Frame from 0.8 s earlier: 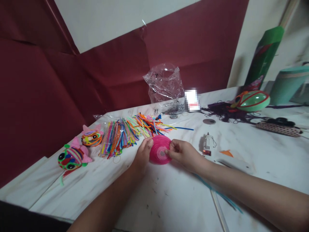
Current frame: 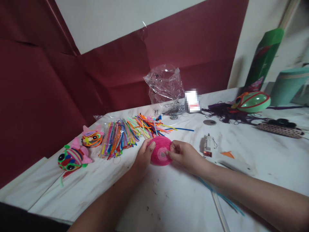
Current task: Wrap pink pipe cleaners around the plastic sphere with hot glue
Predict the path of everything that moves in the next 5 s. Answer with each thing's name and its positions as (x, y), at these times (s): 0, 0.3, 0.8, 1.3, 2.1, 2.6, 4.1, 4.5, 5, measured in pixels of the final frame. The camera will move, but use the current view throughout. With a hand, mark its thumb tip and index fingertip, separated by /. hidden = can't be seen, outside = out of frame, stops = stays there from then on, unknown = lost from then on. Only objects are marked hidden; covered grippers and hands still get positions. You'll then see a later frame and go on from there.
plastic sphere wrapped in pink pipe cleaners: (160, 150) (160, 150) (159, 149) (158, 150) (157, 150) (158, 149) (156, 144) stops
left hand: (155, 141)/(157, 140) (154, 140)/(158, 139) (148, 139)/(148, 145) (147, 145)/(145, 147) (146, 143)/(143, 147) (146, 142)/(144, 146) (154, 149)/(147, 141) (154, 148)/(147, 140) (149, 141)/(147, 140)
right hand: (167, 154)/(174, 155) (167, 153)/(173, 155) (167, 153)/(173, 155) (166, 157)/(173, 158) (166, 160)/(174, 160) (166, 155)/(176, 157) (164, 152)/(175, 153) stops

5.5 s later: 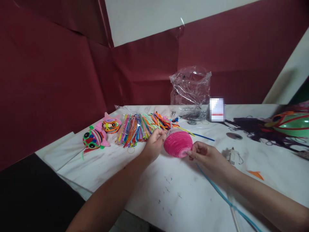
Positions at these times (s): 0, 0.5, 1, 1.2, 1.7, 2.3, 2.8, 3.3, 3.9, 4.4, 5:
left hand: (169, 134)/(164, 138) (171, 138)/(165, 139) (168, 133)/(164, 137) (170, 134)/(165, 137) (170, 134)/(164, 138) (167, 132)/(163, 137) (169, 134)/(166, 139) (172, 136)/(168, 137) (185, 153)/(172, 134) (179, 143)/(171, 135) (184, 147)/(171, 135)
right hand: (185, 150)/(196, 156) (185, 149)/(196, 156) (185, 150)/(195, 156) (186, 148)/(196, 155) (186, 149)/(196, 156) (189, 144)/(195, 151) (189, 145)/(196, 152) (188, 145)/(198, 151) (194, 138)/(198, 152) (189, 147)/(195, 154) (188, 150)/(196, 156)

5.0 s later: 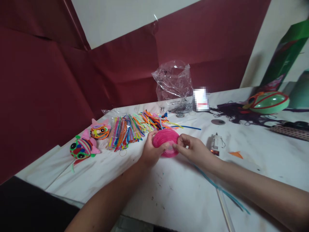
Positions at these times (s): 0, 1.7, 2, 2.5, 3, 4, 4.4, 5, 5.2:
plastic sphere wrapped in pink pipe cleaners: (166, 142) (167, 143) (164, 144) (164, 158) (169, 162) (176, 142) (180, 135) (186, 126) (187, 126)
left hand: (169, 142)/(158, 132) (158, 134)/(160, 132) (150, 130)/(149, 135) (139, 127)/(139, 132) (143, 127)/(145, 134) (162, 142)/(163, 142) (145, 133)/(148, 138) (155, 138)/(153, 143) (151, 135)/(151, 142)
right hand: (174, 144)/(181, 148) (176, 138)/(180, 147) (176, 138)/(179, 147) (175, 139)/(177, 144) (169, 174)/(163, 145) (179, 130)/(174, 133) (185, 125)/(181, 126) (198, 113)/(189, 119) (198, 113)/(187, 118)

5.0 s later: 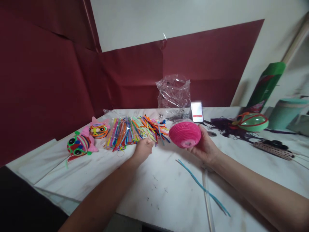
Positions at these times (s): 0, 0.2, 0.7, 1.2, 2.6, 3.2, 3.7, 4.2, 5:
plastic sphere wrapped in pink pipe cleaners: (185, 133) (186, 133) (174, 147) (170, 147) (165, 144) (164, 144) (164, 144) (164, 139) (172, 142)
left hand: (154, 142)/(152, 147) (151, 138)/(150, 145) (164, 142)/(159, 135) (165, 143)/(165, 136) (161, 141)/(158, 132) (139, 127)/(137, 127) (147, 131)/(146, 134) (169, 150)/(163, 130) (167, 140)/(164, 130)
right hand: (196, 123)/(188, 127) (196, 122)/(187, 126) (176, 137)/(174, 137) (173, 144)/(170, 136) (168, 158)/(169, 133) (194, 136)/(188, 128) (258, 143)/(245, 143) (222, 153)/(218, 153) (179, 150)/(176, 129)

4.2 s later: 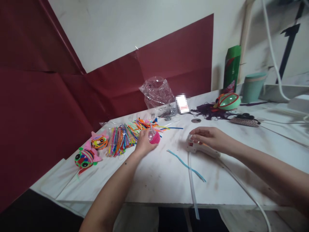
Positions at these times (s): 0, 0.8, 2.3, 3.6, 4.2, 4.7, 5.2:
white hot glue gun: (196, 146) (196, 146) (196, 146) (196, 146) (196, 146) (193, 142) (187, 134)
left hand: (158, 145)/(151, 130) (151, 137)/(151, 129) (158, 142)/(151, 134) (161, 143)/(152, 134) (153, 138)/(147, 133) (150, 136)/(146, 133) (150, 137)/(145, 133)
right hand: (190, 137)/(191, 138) (161, 143)/(158, 126) (165, 143)/(159, 137) (166, 141)/(160, 141) (181, 119)/(178, 118) (200, 148)/(201, 148) (194, 139)/(193, 139)

